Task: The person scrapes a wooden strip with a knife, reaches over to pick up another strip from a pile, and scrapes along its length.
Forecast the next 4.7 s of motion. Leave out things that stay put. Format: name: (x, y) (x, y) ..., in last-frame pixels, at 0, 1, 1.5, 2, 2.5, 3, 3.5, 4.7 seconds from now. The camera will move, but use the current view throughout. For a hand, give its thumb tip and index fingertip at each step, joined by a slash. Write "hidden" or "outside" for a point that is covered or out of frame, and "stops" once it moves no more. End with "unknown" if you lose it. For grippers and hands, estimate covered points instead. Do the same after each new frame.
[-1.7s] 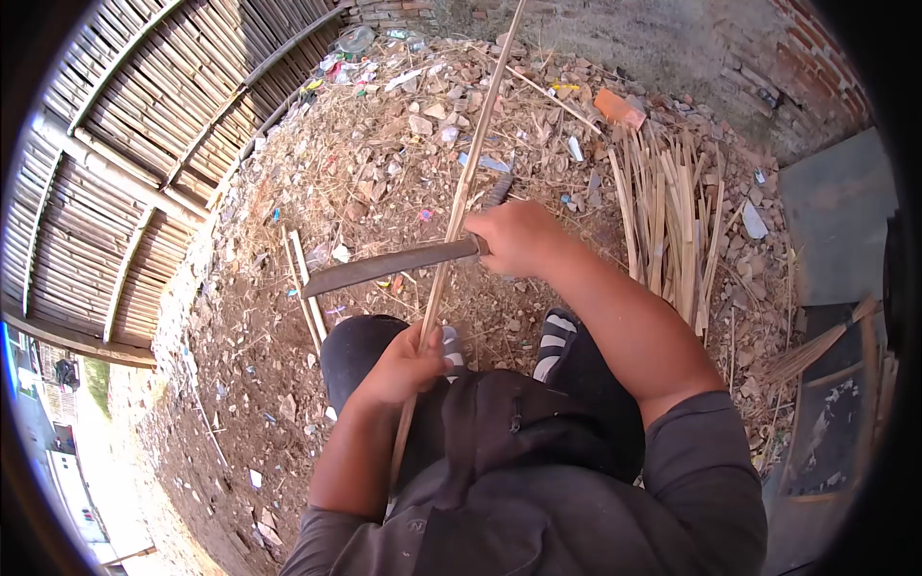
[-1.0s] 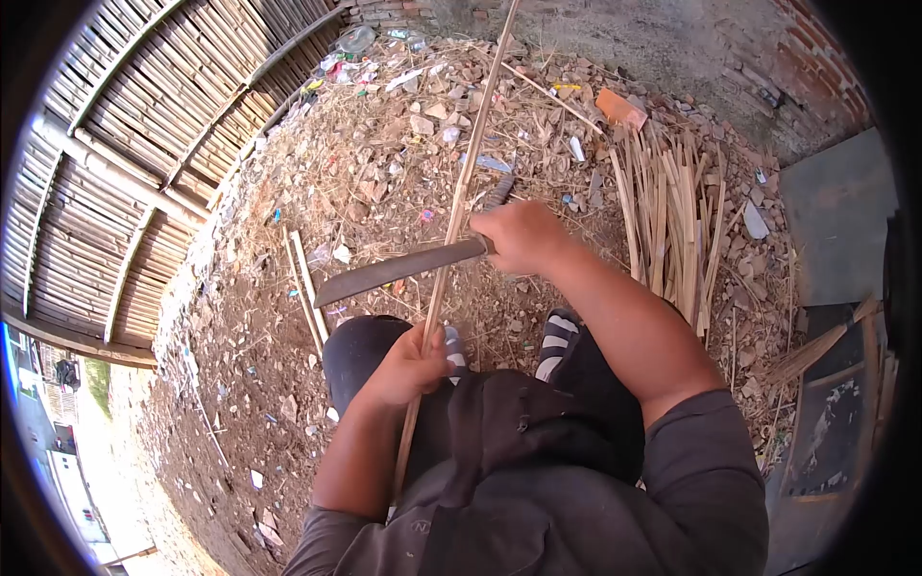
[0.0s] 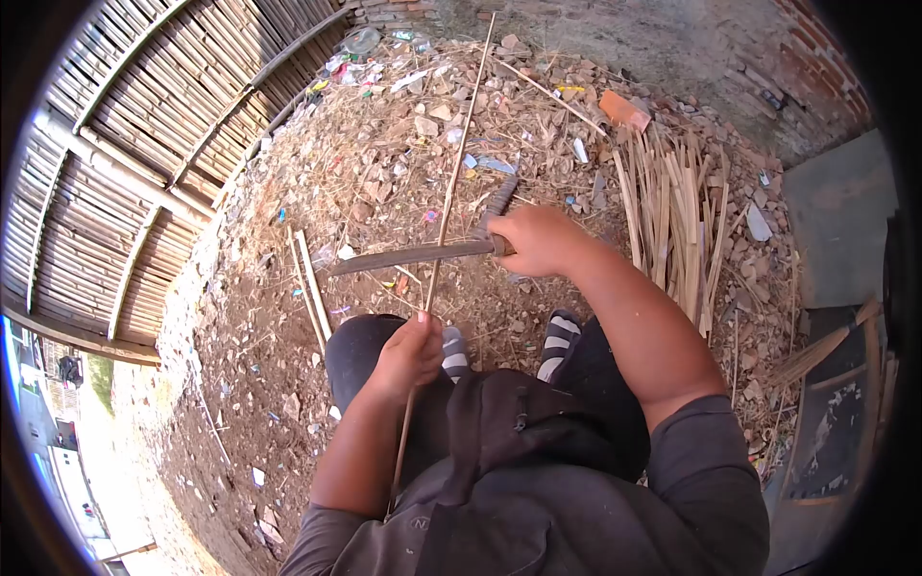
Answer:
long machete-like knife: (429, 252) (443, 206) (438, 255) (449, 218) (436, 248) (448, 215) (480, 171) (530, 117)
long thin bamboo strip: (441, 242) (456, 255) (466, 254) (463, 266) (466, 259) (464, 263) (469, 263) (484, 234)
left hand: (427, 315)/(438, 332) (465, 361)/(450, 345) (468, 357)/(452, 344) (465, 348)/(447, 343) (460, 333)/(446, 343) (460, 341)/(446, 348) (458, 341)/(445, 348) (471, 305)/(481, 304)
right hand: (503, 258)/(503, 239) (514, 236)/(508, 217) (514, 255)/(507, 239) (518, 242)/(513, 233) (511, 257)/(504, 242) (515, 237)/(510, 221) (529, 217)/(526, 198) (497, 200)/(512, 198)

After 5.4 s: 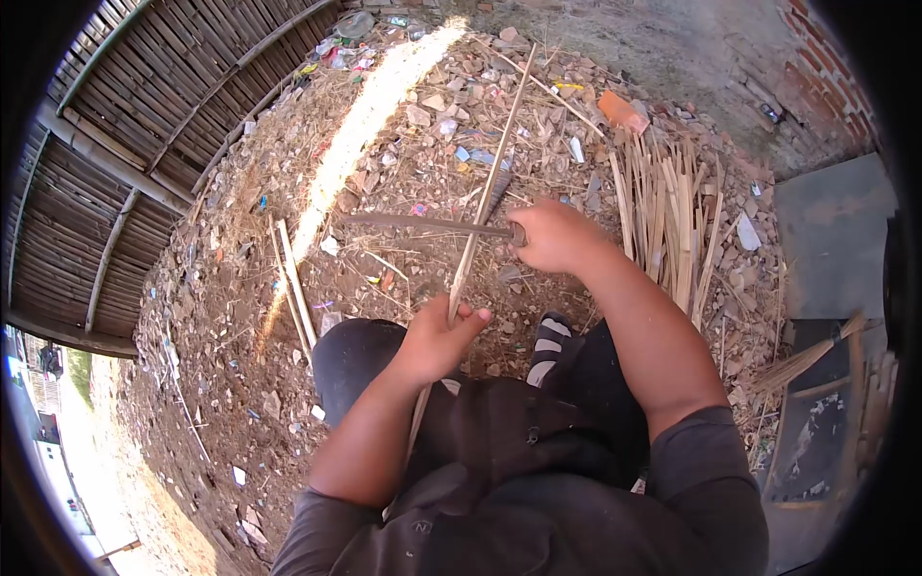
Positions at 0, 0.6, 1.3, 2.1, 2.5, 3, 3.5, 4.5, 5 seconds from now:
long machete-like knife: (447, 225) (439, 222) (471, 186) (583, 113) (508, 119) (440, 207) (421, 256) (439, 223) (465, 165)
long thin bamboo strip: (467, 259) (458, 268) (480, 267) (521, 268) (494, 258) (455, 273) (451, 280) (469, 274) (472, 271)
left hand: (487, 314)/(468, 322) (486, 321)/(458, 320) (497, 333)/(471, 330) (484, 388)/(474, 376) (495, 319)/(491, 329) (481, 325)/(458, 323) (469, 327)/(454, 323) (485, 345)/(462, 326) (489, 346)/(467, 326)
right hand: (518, 255)/(517, 236) (511, 250)/(507, 237) (535, 225)/(527, 207) (555, 177)/(549, 172) (542, 196)/(541, 171) (500, 244)/(504, 230) (497, 259)/(500, 243) (513, 239)/(515, 224) (524, 211)/(529, 196)

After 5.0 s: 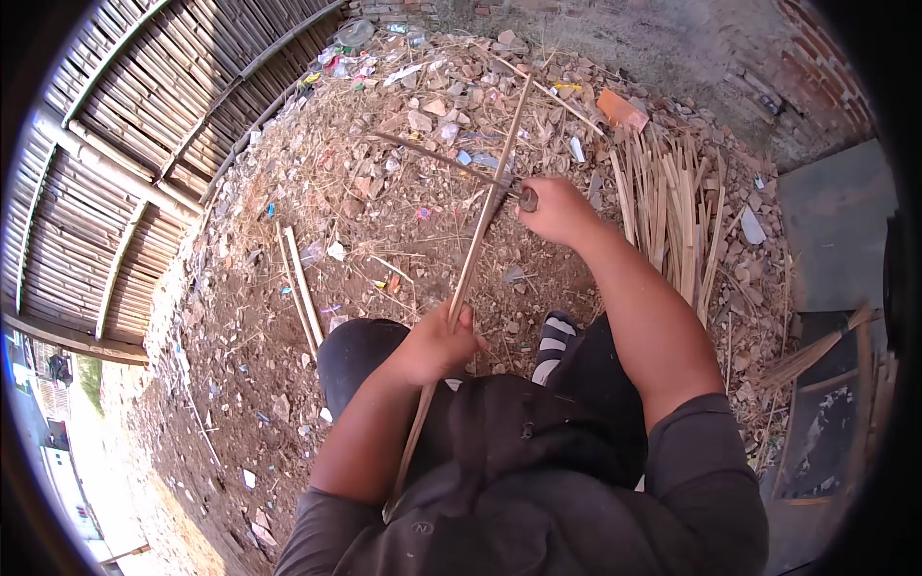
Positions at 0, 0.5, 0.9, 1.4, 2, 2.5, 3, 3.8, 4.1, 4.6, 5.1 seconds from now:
long machete-like knife: (461, 167) (496, 133) (475, 152) (435, 235) (426, 217) (434, 242) (441, 208) (458, 249) (477, 187) (476, 202) (543, 136)
left hand: (486, 342)/(465, 323) (455, 296)/(478, 309) (451, 293)/(472, 302) (479, 314)/(458, 315) (470, 320)/(453, 313) (478, 333)/(461, 320) (479, 319)/(464, 321) (487, 340)/(467, 328) (487, 338)/(466, 328) (486, 340)/(465, 329) (491, 330)/(467, 324)
right hand: (519, 210)/(524, 195) (525, 201)/(534, 188) (528, 204)/(542, 196) (507, 240)/(509, 223) (496, 241)/(495, 230) (508, 246)/(512, 231) (510, 239)/(511, 223) (531, 254)/(528, 226) (541, 224)/(544, 205) (547, 233)/(547, 210) (526, 197)/(534, 198)

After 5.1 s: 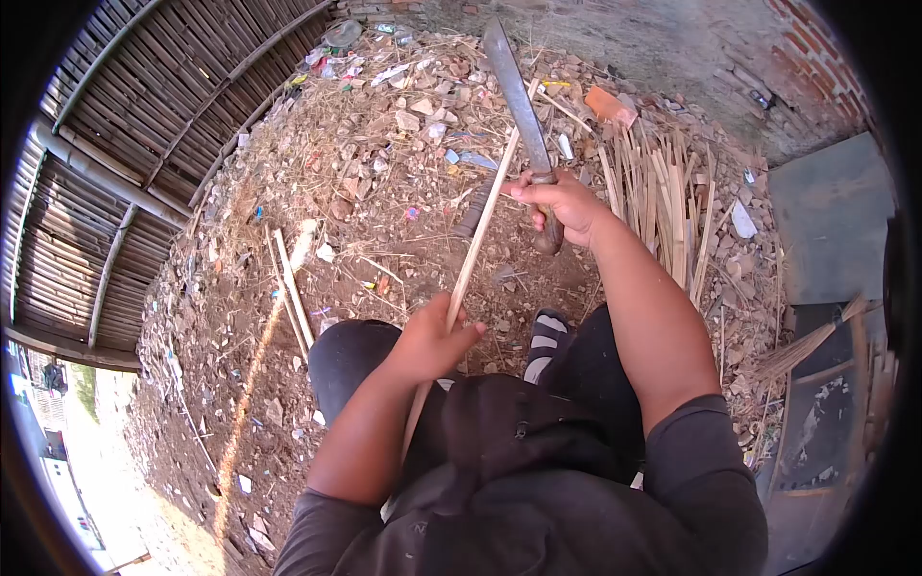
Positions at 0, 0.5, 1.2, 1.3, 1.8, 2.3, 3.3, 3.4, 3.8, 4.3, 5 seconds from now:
long machete-like knife: (530, 132) (520, 130) (617, 116) (619, 112) (411, 237) (399, 264) (390, 267) (391, 326) (395, 304) (434, 183) (399, 234)
long thin bamboo strip: (467, 268) (481, 268) (498, 276) (499, 275) (414, 246) (415, 263) (417, 259) (423, 261) (421, 251) (423, 242) (406, 253)
left hand: (481, 329)/(457, 324) (452, 375)/(415, 324) (373, 495)/(355, 494) (368, 491)/(357, 494) (356, 457)/(352, 467) (356, 451)/(352, 464) (352, 447)/(346, 462) stops
right hand: (514, 194)/(522, 195) (510, 193)/(503, 185) (571, 142)/(570, 130) (577, 137)/(577, 125) (488, 263)/(490, 237) (475, 284)/(468, 267) (465, 280)/(457, 260) (465, 290)/(454, 270) (470, 280)/(462, 262) (500, 236)/(499, 214) (473, 257)/(474, 236)

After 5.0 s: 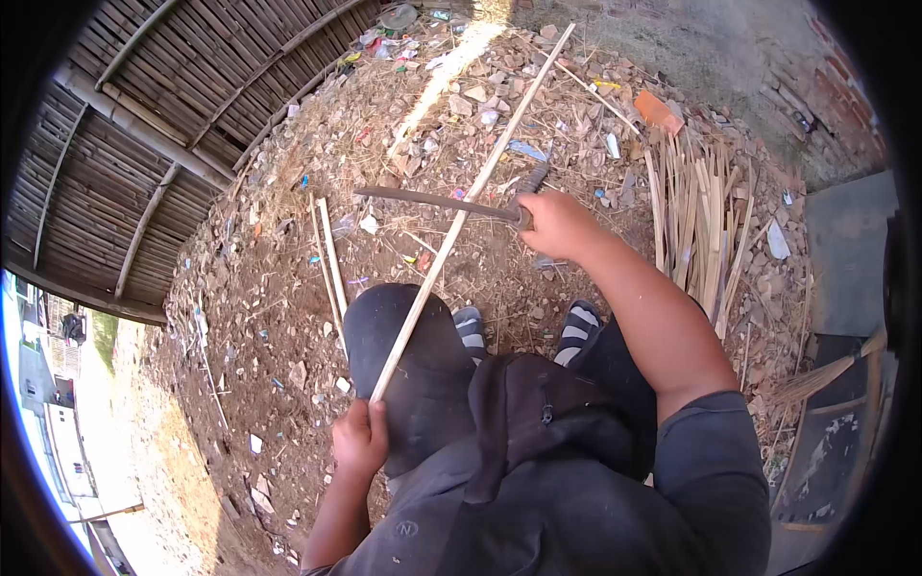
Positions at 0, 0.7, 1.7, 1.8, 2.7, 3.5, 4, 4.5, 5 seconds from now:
long machete-like knife: (452, 203) (428, 279) (443, 262) (461, 194) (460, 208) (474, 179) (489, 148) (446, 208) (453, 208)
left hand: (378, 403)/(370, 420) (380, 403)/(370, 420) (380, 400)/(369, 416) (378, 404)/(370, 421) (372, 391)/(365, 407) (371, 391)/(363, 407) (365, 387)/(359, 405) stops
right hand: (521, 233)/(523, 213) (508, 262)/(507, 245) (526, 250)/(526, 233) (531, 229)/(527, 212) (528, 229)/(524, 213) (535, 218)/(535, 201) (545, 207)/(545, 190) (521, 243)/(520, 224) (526, 235)/(523, 219)

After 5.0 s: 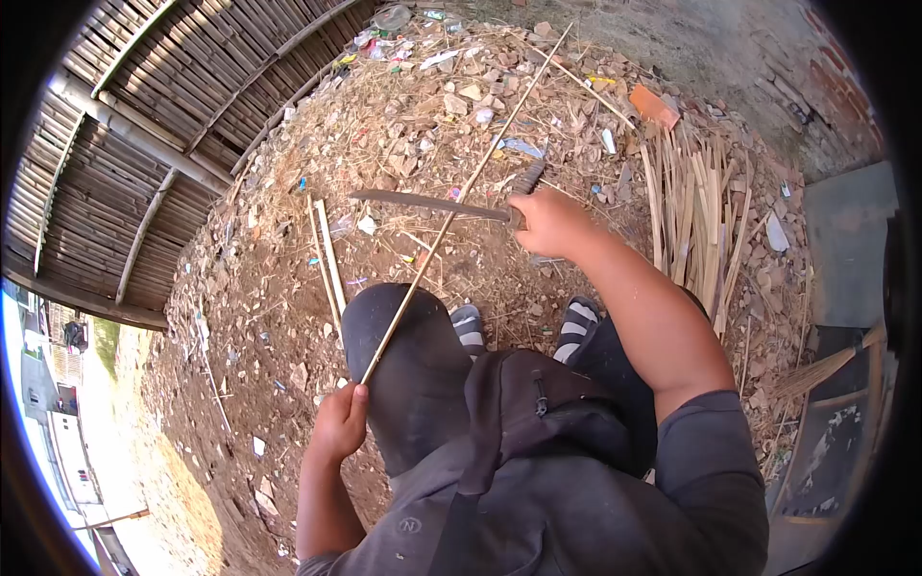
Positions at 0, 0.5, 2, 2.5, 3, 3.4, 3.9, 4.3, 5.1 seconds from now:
long machete-like knife: (447, 206) (438, 229) (446, 214) (434, 234) (435, 275) (454, 221) (457, 218) (431, 273) (436, 239)
right hand: (521, 232)/(517, 216) (519, 243)/(514, 223) (518, 236)/(516, 223) (512, 238)/(510, 226) (516, 247)/(510, 235) (533, 231)/(527, 217) (537, 230)/(533, 215) (509, 253)/(508, 240) (516, 240)/(513, 227)

